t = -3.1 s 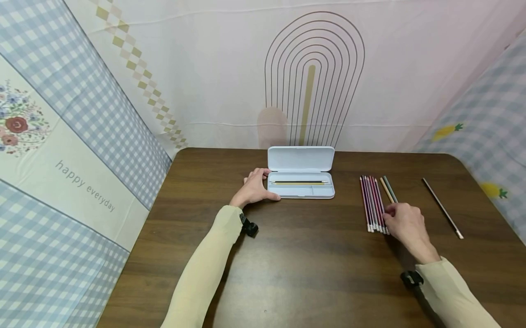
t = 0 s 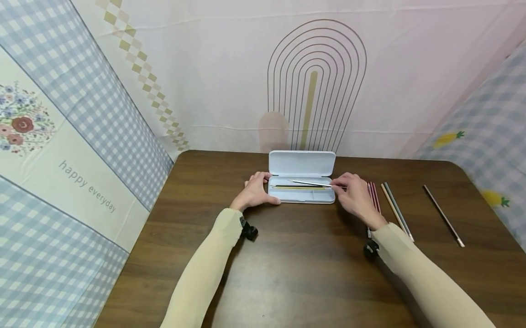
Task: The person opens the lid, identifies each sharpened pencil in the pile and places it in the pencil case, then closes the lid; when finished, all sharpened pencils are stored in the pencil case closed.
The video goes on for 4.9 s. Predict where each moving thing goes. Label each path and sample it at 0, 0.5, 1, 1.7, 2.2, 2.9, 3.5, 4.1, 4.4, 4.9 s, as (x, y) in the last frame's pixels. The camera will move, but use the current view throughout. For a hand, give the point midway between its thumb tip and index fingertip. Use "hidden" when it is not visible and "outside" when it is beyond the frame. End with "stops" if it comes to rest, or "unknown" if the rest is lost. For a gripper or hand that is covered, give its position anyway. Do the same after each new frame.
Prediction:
white pencil: (319, 184) (306, 182) (301, 182) stops
right hand: (334, 185) (320, 182) (313, 182) (315, 182) (314, 181) (335, 187) (371, 213) (378, 217) stops

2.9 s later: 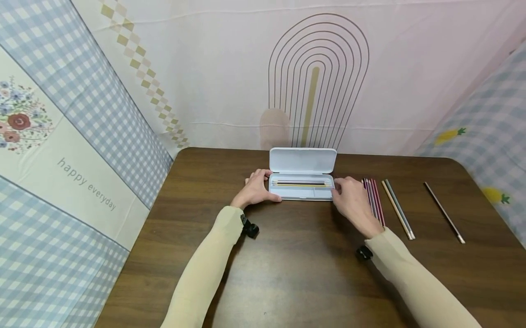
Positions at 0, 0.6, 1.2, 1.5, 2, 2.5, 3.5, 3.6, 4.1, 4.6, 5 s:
pale green pencil: hidden (374, 201) (374, 201) (375, 202) (378, 200) (380, 195) (339, 187) (334, 185) (312, 178) (305, 178) (303, 179)
right hand: (336, 185) (372, 211) (379, 215) (381, 217) (380, 218) (387, 214) (354, 190) (348, 188) (327, 179) (320, 177) (317, 177)

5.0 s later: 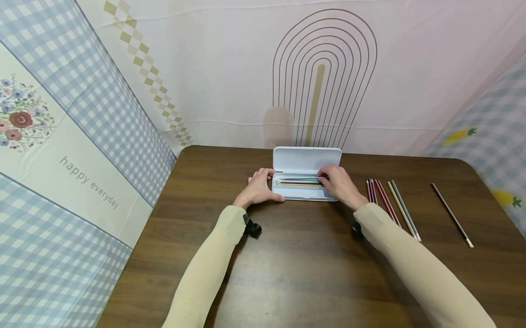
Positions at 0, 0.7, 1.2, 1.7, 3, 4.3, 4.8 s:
red pencil: (374, 193) (374, 193) (374, 193) (374, 193) (374, 193) (388, 203) (390, 197)
right hand: (321, 177) (316, 179) (317, 178) (318, 179) (368, 200) (386, 221) (383, 217)

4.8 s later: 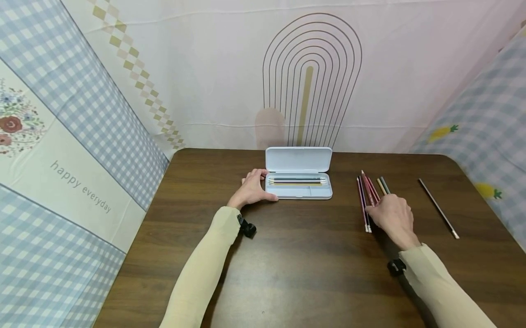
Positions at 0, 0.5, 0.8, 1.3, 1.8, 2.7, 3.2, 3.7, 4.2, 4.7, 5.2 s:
red pencil: (371, 192) (357, 186) (350, 184) (332, 186) (308, 181) (297, 181) stops
right hand: (373, 213) (367, 203) (362, 201) (347, 193) (324, 183) (313, 181) (312, 181) (312, 181) (312, 180) (325, 177) (349, 191)

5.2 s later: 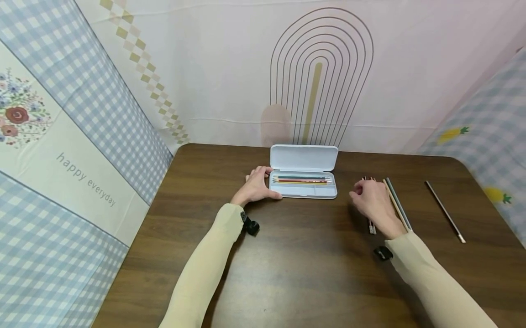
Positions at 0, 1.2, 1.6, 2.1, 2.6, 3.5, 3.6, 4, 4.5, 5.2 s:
pink pencil: hidden (366, 201) (368, 199) (369, 192) (357, 189) (316, 179) (312, 178) (304, 177) stops
right hand: (354, 191) (371, 215) (370, 213) (371, 210) (368, 204) (330, 182) (326, 180) (317, 177) (316, 177) (313, 177)

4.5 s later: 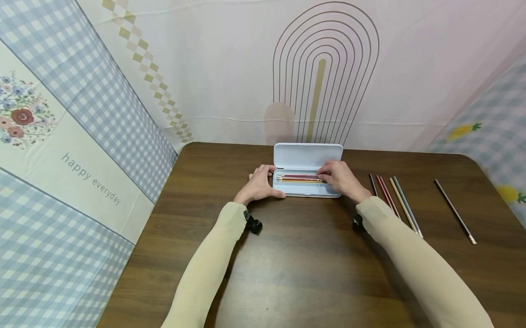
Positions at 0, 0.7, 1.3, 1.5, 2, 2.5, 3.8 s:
right hand: (320, 176) (317, 176) (318, 174) (326, 166) (346, 148) (343, 156) unknown

